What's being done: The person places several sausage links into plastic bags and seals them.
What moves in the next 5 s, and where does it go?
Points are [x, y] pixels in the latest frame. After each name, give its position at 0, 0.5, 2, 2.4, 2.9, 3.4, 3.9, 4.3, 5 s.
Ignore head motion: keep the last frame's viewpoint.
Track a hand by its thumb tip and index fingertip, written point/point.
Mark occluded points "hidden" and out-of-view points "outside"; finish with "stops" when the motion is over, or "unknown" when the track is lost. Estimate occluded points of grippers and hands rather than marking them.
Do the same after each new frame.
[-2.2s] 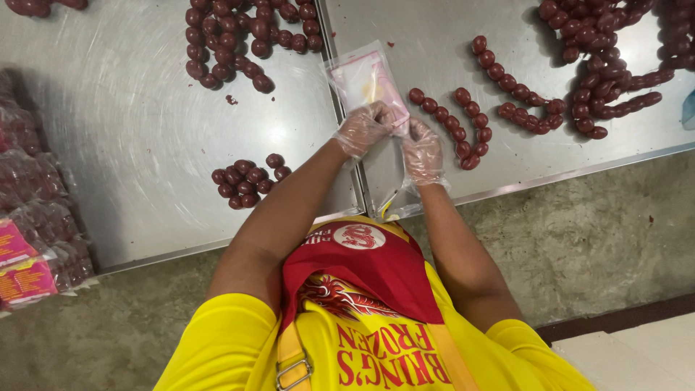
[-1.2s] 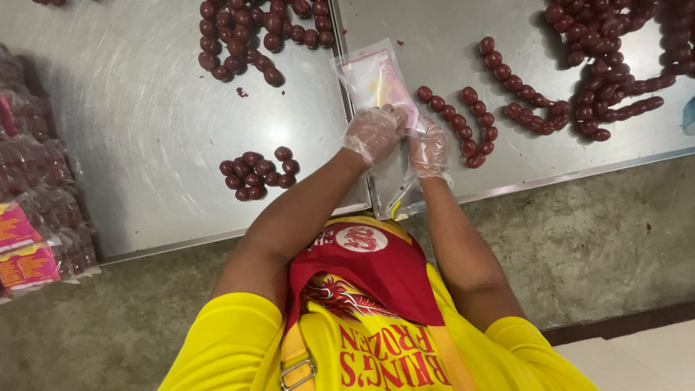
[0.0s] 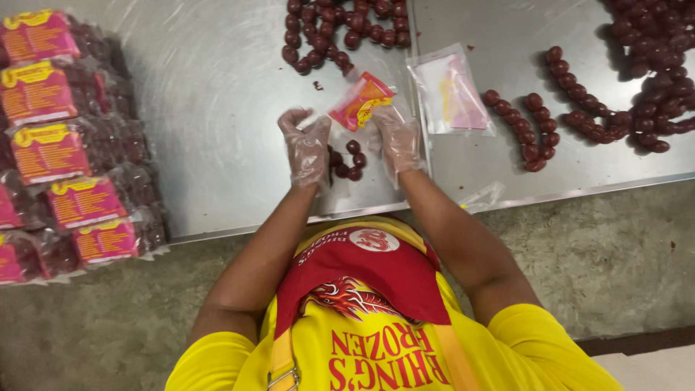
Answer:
plastic bag with pink and yellow label: [362, 103] [312, 114] [306, 132] [334, 140] [333, 139] [333, 138] [326, 146] [329, 149] [332, 150]
string of red sausage links: [343, 162] [343, 162] [343, 162] [343, 162] [332, 169] [334, 170] [326, 173] [322, 170] [326, 158]
left hand: [325, 118]/[307, 111] [316, 123]/[302, 101] [304, 169]/[308, 152] [320, 159]/[312, 150] [322, 167]/[320, 147] [337, 167]/[320, 152] [325, 191]/[319, 162] [334, 194]/[328, 158] [331, 184]/[330, 158]
right hand: [372, 116]/[370, 114] [311, 117]/[316, 115] [330, 139]/[332, 137] [366, 173]/[357, 152] [353, 166]/[352, 155] [348, 156]/[361, 153] [348, 172]/[349, 148] [345, 188]/[343, 157] [346, 180]/[338, 154]

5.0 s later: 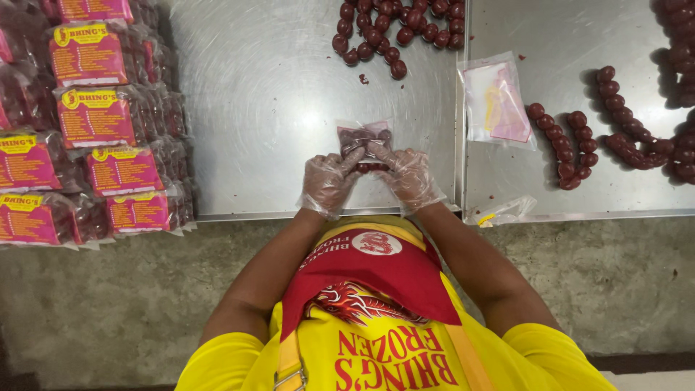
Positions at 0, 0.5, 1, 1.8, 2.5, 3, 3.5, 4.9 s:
plastic bag with pink and yellow label: [365, 143] [373, 142] [373, 147] [367, 145] [363, 158] [367, 176] [359, 170] [137, 172]
string of red sausage links: [366, 151] [373, 141] [373, 144] [366, 142] [361, 153] [359, 164] [356, 176] hidden
left hand: [358, 177]/[361, 151] [347, 162]/[362, 150] [360, 167]/[356, 163] [360, 153]/[354, 119] [362, 171]/[355, 157] [354, 158]/[352, 155] [359, 172]/[359, 143] [220, 197]/[199, 168]
right hand: [374, 175]/[370, 148] [388, 161]/[387, 154] [390, 162]/[389, 167] [396, 137]/[393, 136] [375, 160]/[377, 153] [382, 158]/[380, 137] [382, 172]/[384, 152] [258, 164]/[264, 172]

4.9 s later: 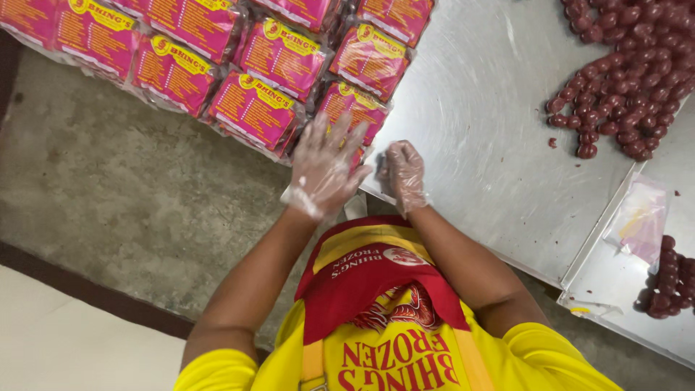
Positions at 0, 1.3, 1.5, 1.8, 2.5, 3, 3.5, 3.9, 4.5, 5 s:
plastic bag with pink and yellow label: [352, 115] [388, 182] stops
string of red sausage links: hidden [495, 180] [499, 184] [502, 192] [504, 180] [530, 198] [553, 200] stops
plastic bag with pink and yellow label: hidden hidden hidden hidden hidden hidden [578, 177] [590, 183] [561, 244] [526, 221]
left hand: [364, 164]/[360, 127] [463, 152]/[468, 121] [458, 168]/[471, 147] [451, 200]/[461, 178] [463, 179]/[464, 131] [476, 202]/[468, 149] [540, 221]/[538, 188] [548, 222]/[550, 202] [580, 229]/[576, 224] [567, 224]/[571, 190]
right hand: [390, 144]/[389, 152] [477, 191]/[474, 189] [468, 179]/[480, 160] [490, 172]/[485, 158] [474, 203]/[476, 189] [518, 206]/[531, 193] [552, 205]/[567, 203] [578, 214]/[579, 213] [587, 257]/[583, 243] [521, 207]/[522, 205]

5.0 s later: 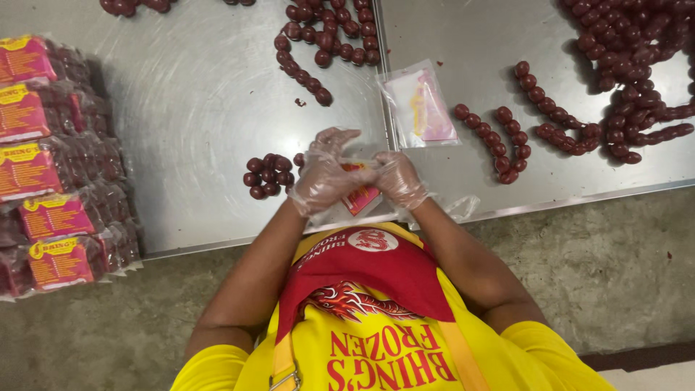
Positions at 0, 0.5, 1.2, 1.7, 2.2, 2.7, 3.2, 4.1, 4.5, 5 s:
string of red sausage links: [271, 175] [271, 175] [271, 175] [271, 175] [271, 175] [271, 175] [271, 175] [271, 175] [271, 175] [290, 170]
plastic bag with pink and yellow label: [358, 187] [326, 184] [306, 176] [311, 176] [299, 156] [302, 152] [301, 112] [297, 134] [300, 141] [306, 143]
left hand: [374, 172]/[360, 140] [311, 160]/[319, 143] [309, 146]/[291, 115] [305, 147]/[297, 159] [304, 150]/[281, 117] [289, 142]/[293, 141] [273, 135]/[274, 130] [286, 167]/[287, 156] [296, 150]/[281, 151] [307, 167]/[294, 147]
right hand: [359, 174]/[366, 170] [327, 169]/[329, 174] [319, 155]/[319, 161] [321, 161]/[323, 155] [306, 154]/[317, 156] [300, 159]/[312, 160] [331, 127]/[327, 124] [311, 143]/[321, 146] [330, 169]/[320, 156] [326, 167]/[329, 156]

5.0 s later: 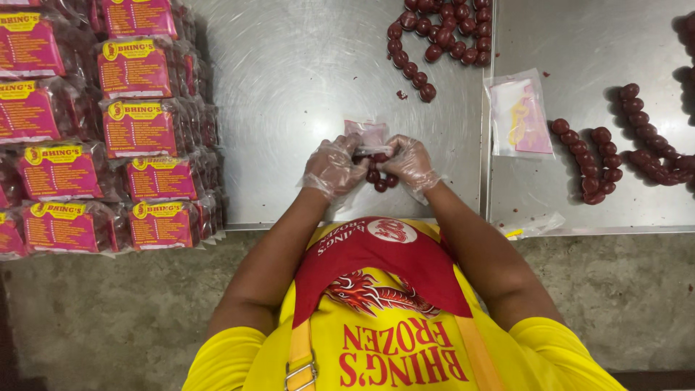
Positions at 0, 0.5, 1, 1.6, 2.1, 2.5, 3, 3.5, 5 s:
string of red sausage links: [377, 171] [381, 169] [365, 169] [373, 167] [379, 153] [381, 141] [380, 141] [374, 150] [360, 181]
plastic bag with pink and yellow label: [367, 138] [371, 136] [362, 143] [370, 146] [378, 148] [379, 144] [377, 145] [372, 154] [370, 182]
left hand: [367, 164]/[355, 141] [371, 160]/[355, 138] [360, 184]/[356, 149] [367, 192]/[368, 153] [370, 176]/[376, 156] [367, 167]/[374, 153] [366, 165]/[370, 157] [346, 140]/[353, 137] [340, 152]/[335, 158]
right hand: [380, 166]/[386, 155] [379, 157]/[387, 149] [369, 167]/[387, 151] [381, 196]/[387, 162] [394, 171]/[394, 162] [398, 164]/[395, 158] [388, 165]/[392, 162] [389, 143]/[387, 139] [379, 167]/[378, 144]

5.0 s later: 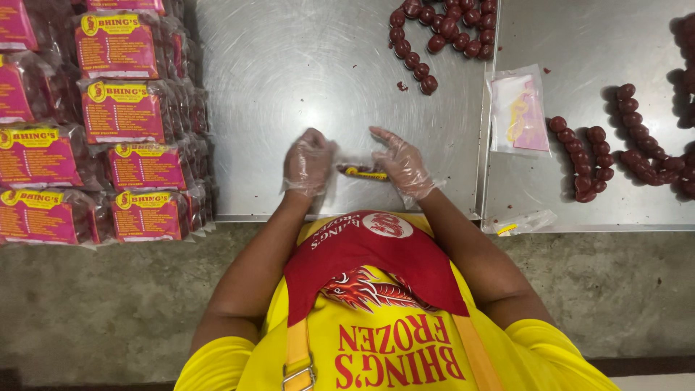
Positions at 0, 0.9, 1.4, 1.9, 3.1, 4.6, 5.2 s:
plastic bag with pink and yellow label: [364, 172] [282, 174] [177, 153] [165, 161] hidden hidden hidden
string of red sausage links: hidden hidden hidden [426, 27] [372, 142] [398, 155] [398, 159]
left hand: [334, 140]/[329, 146] [266, 158]/[245, 149] [179, 135]/[156, 103] [214, 130]/[190, 94] [358, 170]/[345, 133] [384, 155]/[355, 123] [383, 151]/[359, 124]
right hand: [373, 157]/[373, 133] [301, 166]/[304, 161] [221, 122]/[238, 131] [422, 46]/[429, 29] [393, 120]/[392, 103] [514, 148]/[526, 146] [514, 145]/[521, 145]

